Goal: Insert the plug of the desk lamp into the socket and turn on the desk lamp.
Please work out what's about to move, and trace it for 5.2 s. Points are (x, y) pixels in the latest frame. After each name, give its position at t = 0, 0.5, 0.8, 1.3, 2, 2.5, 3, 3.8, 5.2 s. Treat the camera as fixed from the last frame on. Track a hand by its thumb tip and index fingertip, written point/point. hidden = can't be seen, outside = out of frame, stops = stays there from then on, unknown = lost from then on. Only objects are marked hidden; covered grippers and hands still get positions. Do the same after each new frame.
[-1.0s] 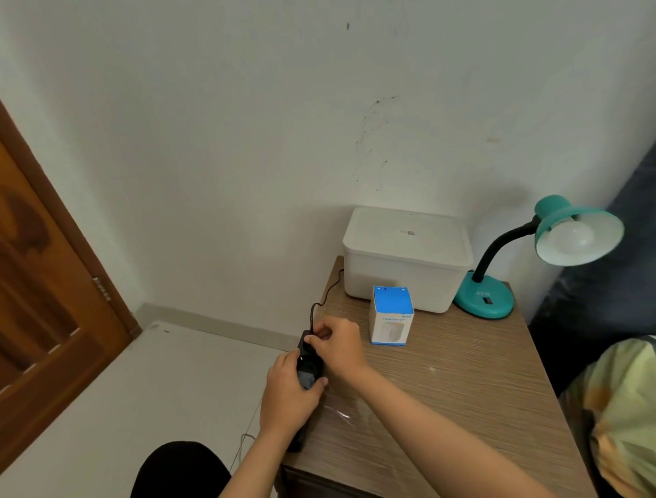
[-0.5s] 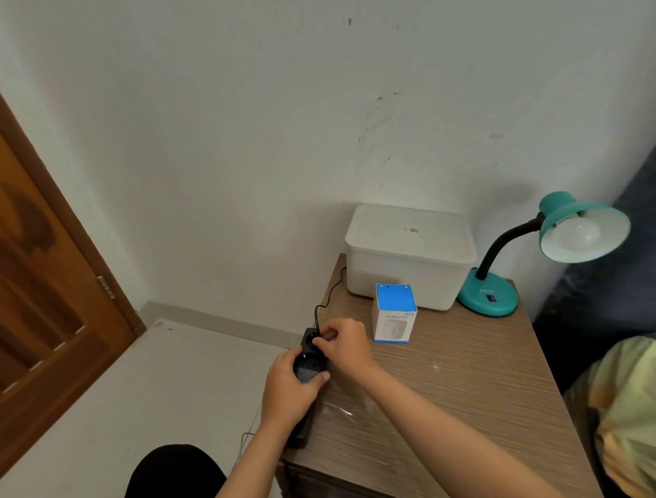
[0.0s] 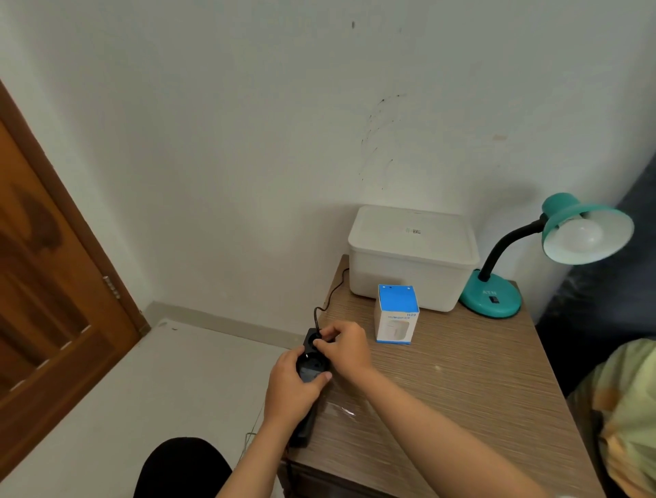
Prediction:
left hand: (331, 372)/(309, 347) (376, 372)/(361, 352) (474, 360)/(463, 340) (492, 350)/(477, 318) stops
right hand: (315, 342)/(318, 337) (398, 362)/(394, 354) (487, 341)/(489, 326) (490, 309)/(495, 290) (487, 308)/(493, 296) (486, 311)/(491, 304) (487, 309)/(493, 297) (487, 308)/(494, 296) (489, 308)/(497, 293)

